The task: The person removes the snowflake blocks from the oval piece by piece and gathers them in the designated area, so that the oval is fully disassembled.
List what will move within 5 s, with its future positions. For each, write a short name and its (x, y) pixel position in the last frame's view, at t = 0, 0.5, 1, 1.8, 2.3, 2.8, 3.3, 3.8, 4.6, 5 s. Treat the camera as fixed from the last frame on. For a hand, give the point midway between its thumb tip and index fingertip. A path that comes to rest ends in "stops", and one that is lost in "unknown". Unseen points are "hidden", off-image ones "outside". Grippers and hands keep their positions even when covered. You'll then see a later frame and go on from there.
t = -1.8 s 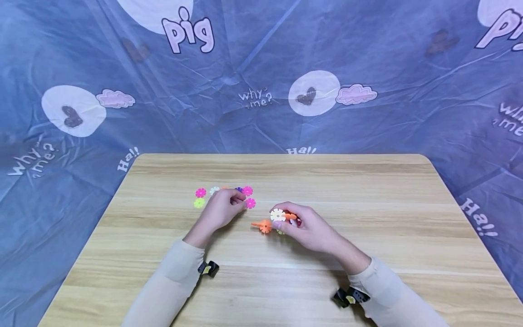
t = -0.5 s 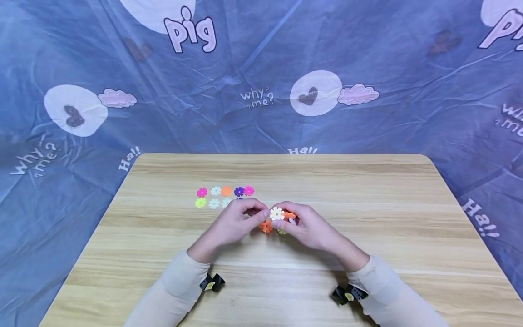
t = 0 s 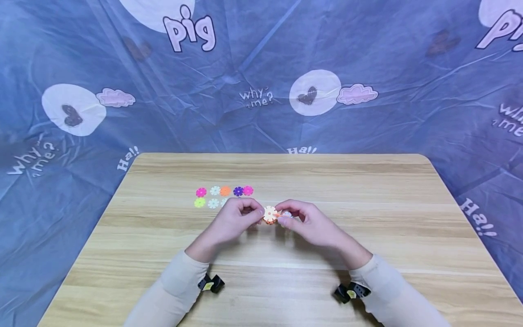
white snowflake block: (270, 213) (272, 212) (273, 213) (270, 213) (266, 206) (262, 196) (263, 195) (262, 192) stops
left hand: (270, 216) (274, 218) (277, 219) (278, 218) (272, 212) (265, 200) (265, 196) (263, 193) (262, 191) (261, 190)

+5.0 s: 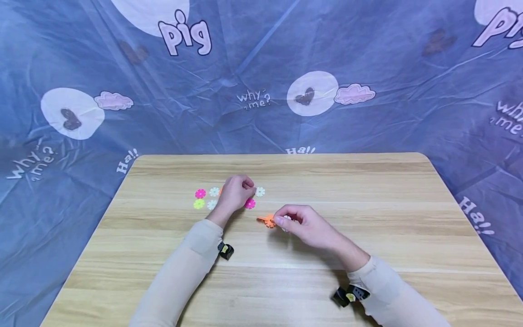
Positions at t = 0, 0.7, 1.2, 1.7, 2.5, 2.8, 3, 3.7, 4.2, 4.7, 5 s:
orange snowflake block: (270, 217) (271, 217) (273, 216) (273, 214) (267, 206) (267, 207) (267, 206) (266, 206) (261, 197) stops
left hand: (259, 190) (265, 200) (273, 212) (276, 218) (275, 213) (274, 213) (273, 213) (274, 212) (268, 204) (266, 200) (265, 201)
right hand: (280, 223) (280, 218) (280, 218) (279, 218) (281, 215) stops

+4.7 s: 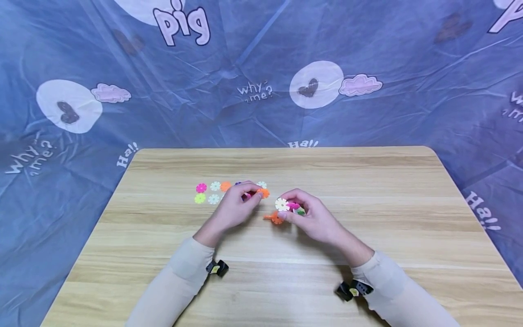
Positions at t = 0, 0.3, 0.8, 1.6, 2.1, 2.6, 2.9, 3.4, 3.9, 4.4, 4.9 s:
white snowflake block: (282, 205) (282, 207) (282, 209) (282, 209) (280, 209) (280, 210) (279, 210) (274, 210) stops
pink snowflake block: (293, 206) (293, 207) (293, 209) (293, 210) (292, 209) (291, 210) (289, 210) (283, 210) (280, 210) stops
left hand: (268, 196) (267, 196) (269, 200) (268, 197) (271, 203) (277, 210) (279, 215) (273, 214) (279, 215) stops

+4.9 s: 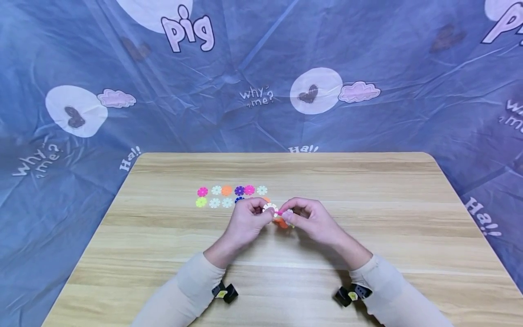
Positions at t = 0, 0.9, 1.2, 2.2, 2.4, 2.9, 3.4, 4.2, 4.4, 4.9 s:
white snowflake block: (270, 211) (269, 197) (271, 194) stops
left hand: (278, 216) (272, 200) (276, 194) (279, 192) (278, 191) (275, 190) (276, 193) (283, 214) (283, 215) (278, 211)

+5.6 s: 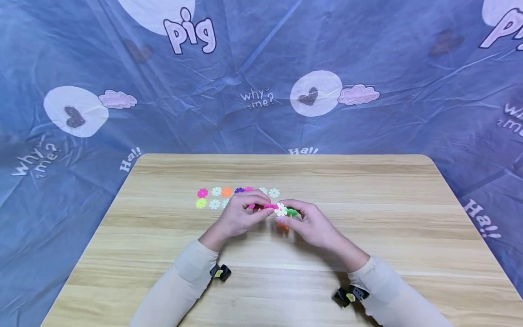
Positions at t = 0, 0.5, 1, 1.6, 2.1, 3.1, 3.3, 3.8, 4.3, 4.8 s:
pink snowflake block: (271, 206) (270, 206) (269, 195) (273, 196) (276, 203) stops
left hand: (279, 213) (279, 212) (277, 199) (278, 198) (281, 203) (278, 197) (277, 200) (282, 210) (281, 215) (278, 211)
right hand: (281, 215) (281, 214) (289, 210) (290, 211) (289, 213) (289, 213) (288, 213) (285, 215) (285, 216) (292, 211)

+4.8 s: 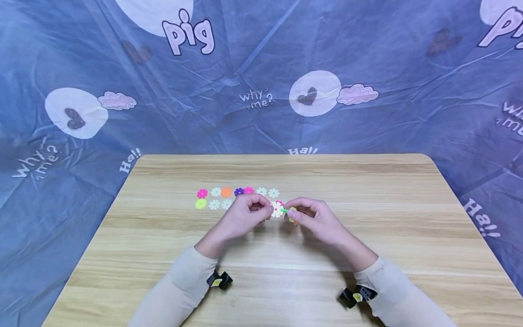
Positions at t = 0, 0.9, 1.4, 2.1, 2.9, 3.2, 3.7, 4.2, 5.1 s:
white snowflake block: (276, 209) (270, 213) (269, 200) (281, 193) (287, 192) stops
left hand: (278, 213) (278, 219) (273, 206) (284, 194) (290, 193) (289, 193) (287, 191) (278, 196) (285, 221)

